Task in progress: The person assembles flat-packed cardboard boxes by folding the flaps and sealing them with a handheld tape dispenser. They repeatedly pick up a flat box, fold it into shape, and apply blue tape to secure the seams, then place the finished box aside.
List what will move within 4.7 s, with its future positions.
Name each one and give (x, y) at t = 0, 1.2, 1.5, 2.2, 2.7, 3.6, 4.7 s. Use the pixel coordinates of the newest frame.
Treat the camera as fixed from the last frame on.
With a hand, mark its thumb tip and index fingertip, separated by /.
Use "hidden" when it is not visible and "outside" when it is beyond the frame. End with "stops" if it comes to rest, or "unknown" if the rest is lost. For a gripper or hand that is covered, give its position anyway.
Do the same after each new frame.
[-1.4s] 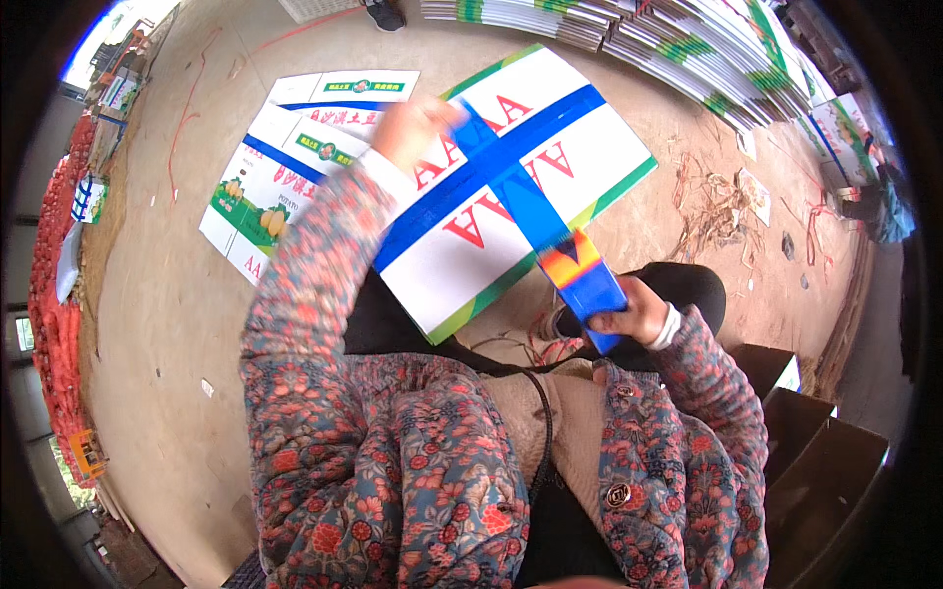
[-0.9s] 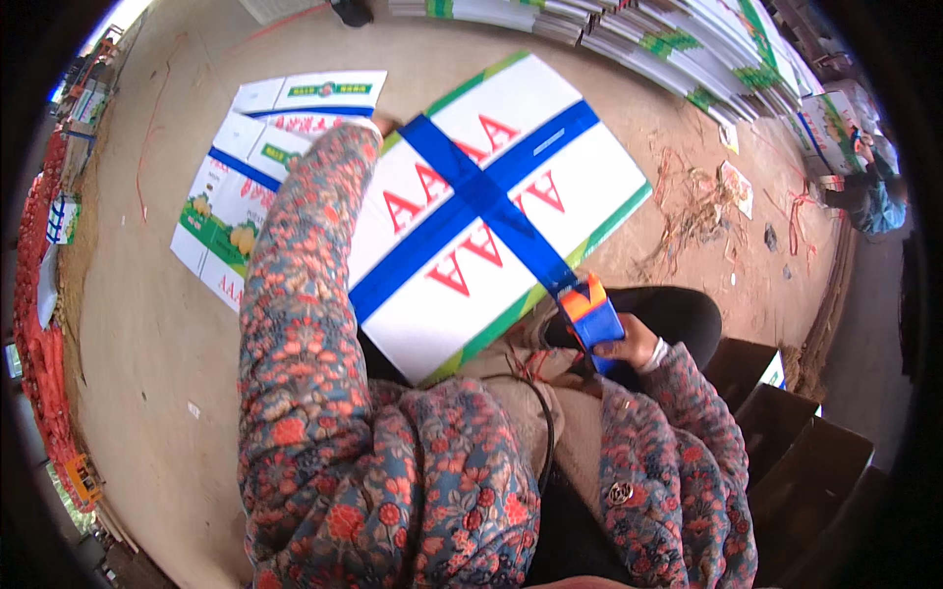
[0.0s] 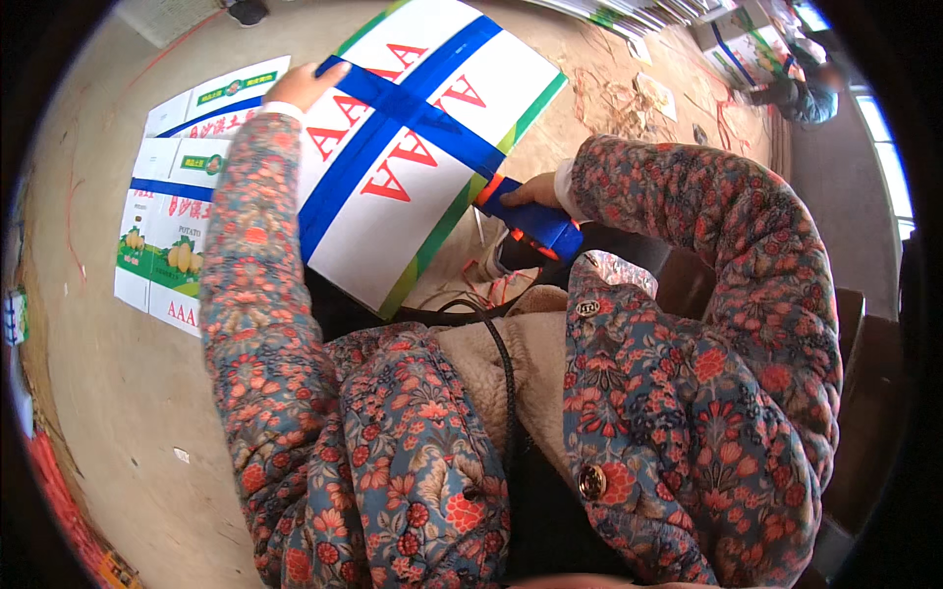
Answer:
blue and orange tape dispenser: (528, 218) (112, 199) (178, 387) (434, 149) (463, 197) (353, 119) (383, 54)
white and green cardboard box: (413, 140) (70, 479) (173, 507) (204, 525) stops
white and green cardboard box: (169, 228) (169, 228) (169, 228) (169, 228) (179, 239) (226, 132) (328, 122)
left hand: (347, 62)/(322, 69) (113, 522)/(105, 527) (215, 493)/(199, 511) (246, 320)/(250, 322) (221, 323)/(229, 325) (307, 230)/(290, 243) (315, 17)/(306, 28)
right hand: (481, 191)/(483, 211) (126, 249)/(139, 229) (177, 402)/(185, 388) (431, 152)/(434, 152) (456, 204)/(465, 207) (343, 132)/(344, 129) (334, 103)/(357, 78)

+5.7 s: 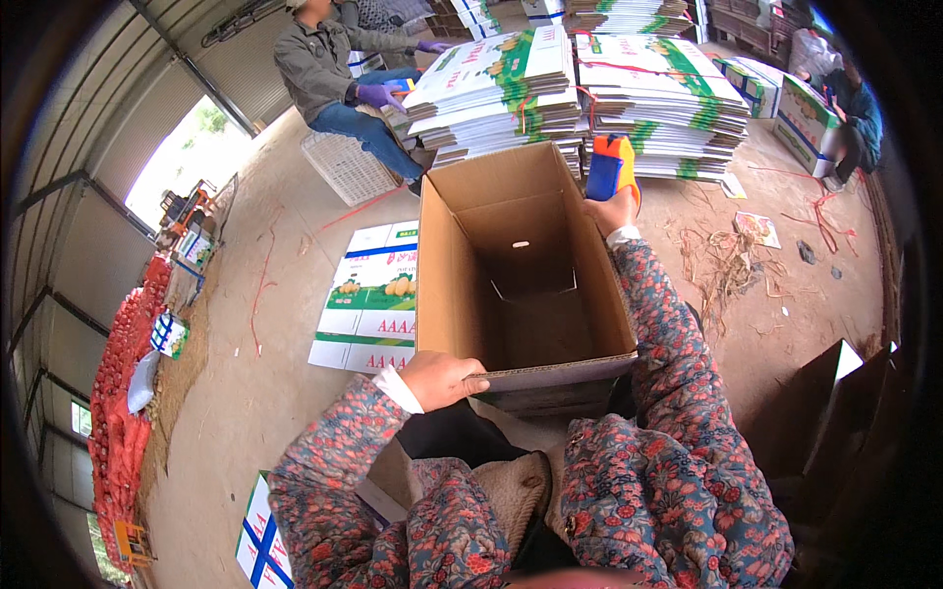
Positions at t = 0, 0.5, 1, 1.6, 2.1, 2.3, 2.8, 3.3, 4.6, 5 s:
blue and orange tape dispenser: (610, 171) (592, 183) (597, 191) (500, 252) (549, 285) (554, 295) (614, 362) (605, 316) (509, 322) (506, 325)
white and green cardboard box: (519, 272) (500, 285) (507, 298) (494, 326) (495, 315) (509, 306) (516, 311) (501, 342) stops
left hand: (484, 386)/(480, 378) (489, 360)/(481, 347) (467, 181)/(452, 171) (415, 209)/(423, 208) (419, 250)/(426, 241) (526, 271)/(505, 245) (502, 213)/(493, 212) (432, 259)/(422, 258) (461, 299)/(479, 290) (472, 292)/(491, 303)
right hand: (583, 201)/(609, 195) (562, 216)/(590, 211) (566, 224)/(584, 211) (493, 270)/(511, 251) (538, 316)/(541, 286) (541, 321)/(543, 293) (618, 359)/(608, 344) (587, 352)/(582, 321) (513, 334)/(514, 340) (512, 335)/(512, 345)

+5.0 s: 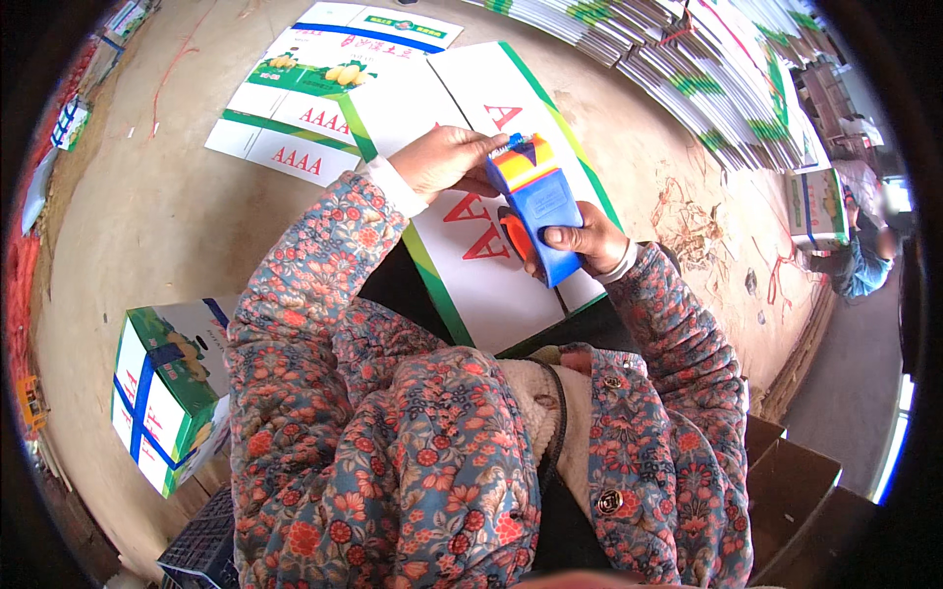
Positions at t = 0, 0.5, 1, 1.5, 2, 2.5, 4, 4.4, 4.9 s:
blue and orange tape dispenser: (536, 206) (520, 173) (505, 150) (500, 147) (490, 146) (595, 339) (566, 337) (561, 321) (678, 210)
white and green cardboard box: (479, 199) (479, 199) (487, 193) (476, 183) (489, 197) (482, 205) (524, 204) (510, 187) (512, 193)
left hand: (501, 136)/(510, 158) (420, 33)/(404, 45) (430, 58)/(415, 66) (439, 49)/(423, 46) (441, 59)/(447, 51) (435, 53)/(442, 37) (604, 278)/(630, 245) (577, 321)/(569, 308) (450, 244)/(441, 215)
right hand: (550, 231)/(524, 231) (518, 178)/(506, 185) (501, 144)/(503, 168) (494, 147)/(491, 172) (477, 148)/(480, 166) (594, 370)/(586, 364) (560, 349)/(556, 345) (547, 307)/(570, 308) (661, 209)/(666, 218)

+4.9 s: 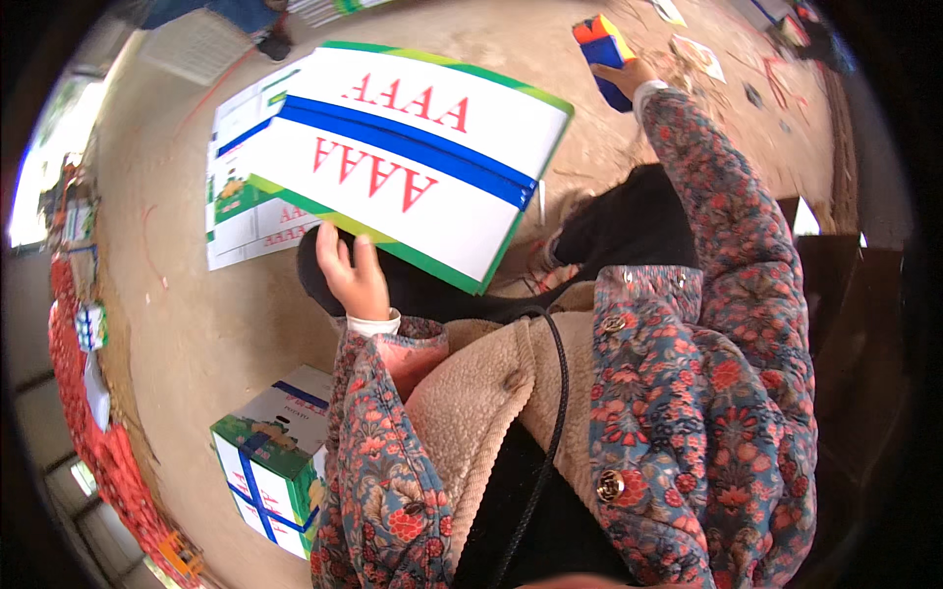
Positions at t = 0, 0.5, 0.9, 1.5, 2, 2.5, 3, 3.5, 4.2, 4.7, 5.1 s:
blue and orange tape dispenser: (606, 59) (567, 121) (578, 204) (538, 199) (543, 191) (607, 218) (645, 254) (563, 229) (362, 205) (192, 209) (314, 181)
white and green cardboard box: (410, 155) (435, 151) (445, 140) (428, 128) (428, 128) (453, 137) (447, 148) (452, 135) (441, 144) (185, 359) (226, 361)
left hand: (377, 233)/(358, 215) (387, 205)/(359, 182) (382, 97)/(361, 74) (493, 182)/(482, 173) (376, 91)/(375, 95) (350, 78)/(344, 88) (376, 89)/(358, 90) (375, 82)/(360, 90) (339, 140)/(307, 89) (184, 458)/(162, 469) (256, 372)/(222, 382)
right hand: (586, 68)/(603, 74) (557, 148)/(556, 146) (561, 232)/(557, 216) (545, 238)/(535, 218) (562, 225)/(553, 211) (617, 242)/(609, 241) (633, 255)/(645, 272) (554, 203)/(556, 223) (493, 67)/(488, 85) (186, 241)/(206, 221) (306, 194)/(317, 191)

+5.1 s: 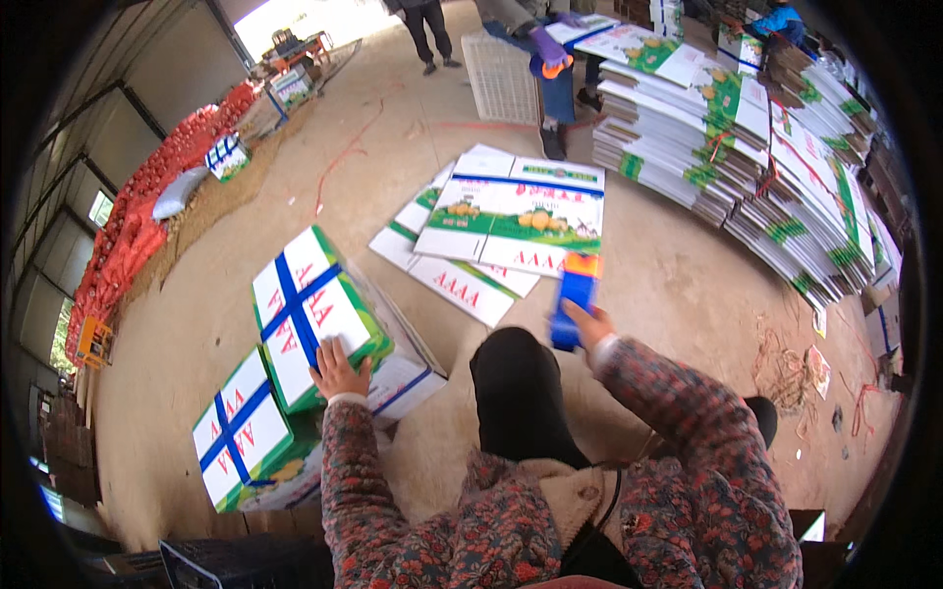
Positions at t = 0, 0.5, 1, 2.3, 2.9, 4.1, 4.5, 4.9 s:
blue and orange tape dispenser: (575, 299) (699, 376) (703, 373) (673, 349) (747, 297) (784, 261) (784, 268) (783, 276)
white and green cardboard box: (336, 324) (392, 329) stops
white and green cardboard box: (516, 214) (536, 214) (532, 224) (647, 313) (678, 342) (686, 322) (680, 321) (675, 319)
left hand: (369, 363)/(335, 339) (548, 270)/(543, 275) (565, 277)/(565, 287) (679, 435)/(657, 428) (702, 229)/(685, 230) (614, 357)/(616, 305) (626, 379)/(587, 349) (666, 271)/(661, 249)
right hand: (566, 303)/(565, 305) (701, 366)/(693, 372) (705, 368)/(694, 378) (665, 353)/(661, 347) (721, 318)/(728, 305) (757, 280)/(776, 281) (755, 283)/(771, 281) (753, 291)/(764, 292)

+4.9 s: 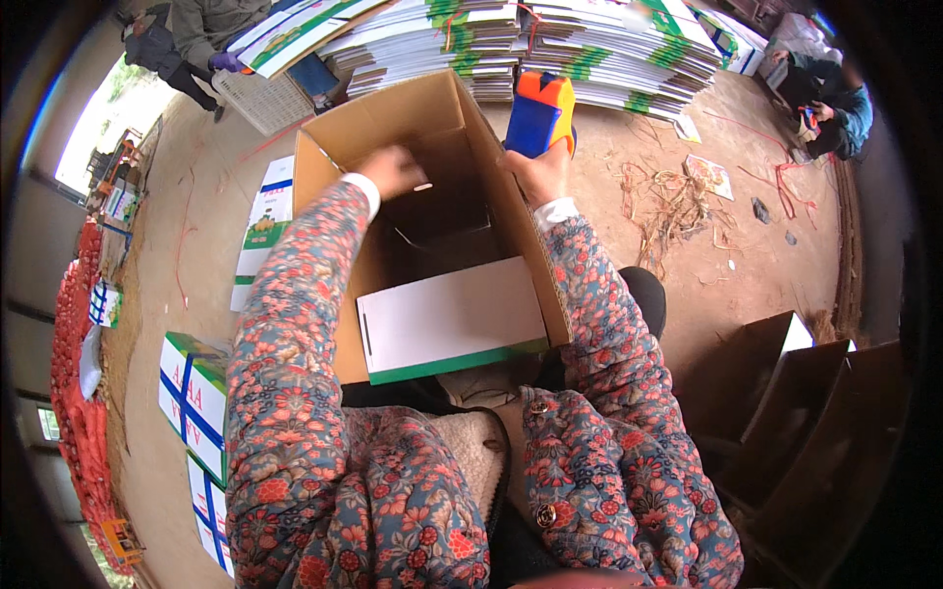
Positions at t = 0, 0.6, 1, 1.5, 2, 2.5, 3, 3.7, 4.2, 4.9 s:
blue and orange tape dispenser: (539, 115) (524, 116) (427, 193) (462, 170) (524, 335) (558, 234) (470, 269) (464, 270) (464, 261) (451, 261)
white and green cardboard box: (430, 236) (428, 248) (406, 264) (430, 247) (439, 255) (462, 280) (461, 282) (445, 282) (445, 282) (439, 277)
left hand: (413, 191)/(405, 172) (411, 196)/(401, 198) (283, 126)/(287, 125) (433, 223)/(416, 196) (419, 148)/(400, 130) (386, 197)/(372, 177) (404, 204)/(378, 180) (424, 232)/(438, 240) (339, 174)/(336, 176) (369, 184)/(371, 190)
right hand: (504, 154)/(527, 145) (496, 160)/(521, 141) (418, 226)/(433, 200) (437, 207)/(448, 183) (506, 344)/(508, 329) (562, 266)/(549, 241) (467, 272)/(473, 275) (463, 276)/(479, 272) (455, 260)/(483, 268) (439, 257)/(469, 274)

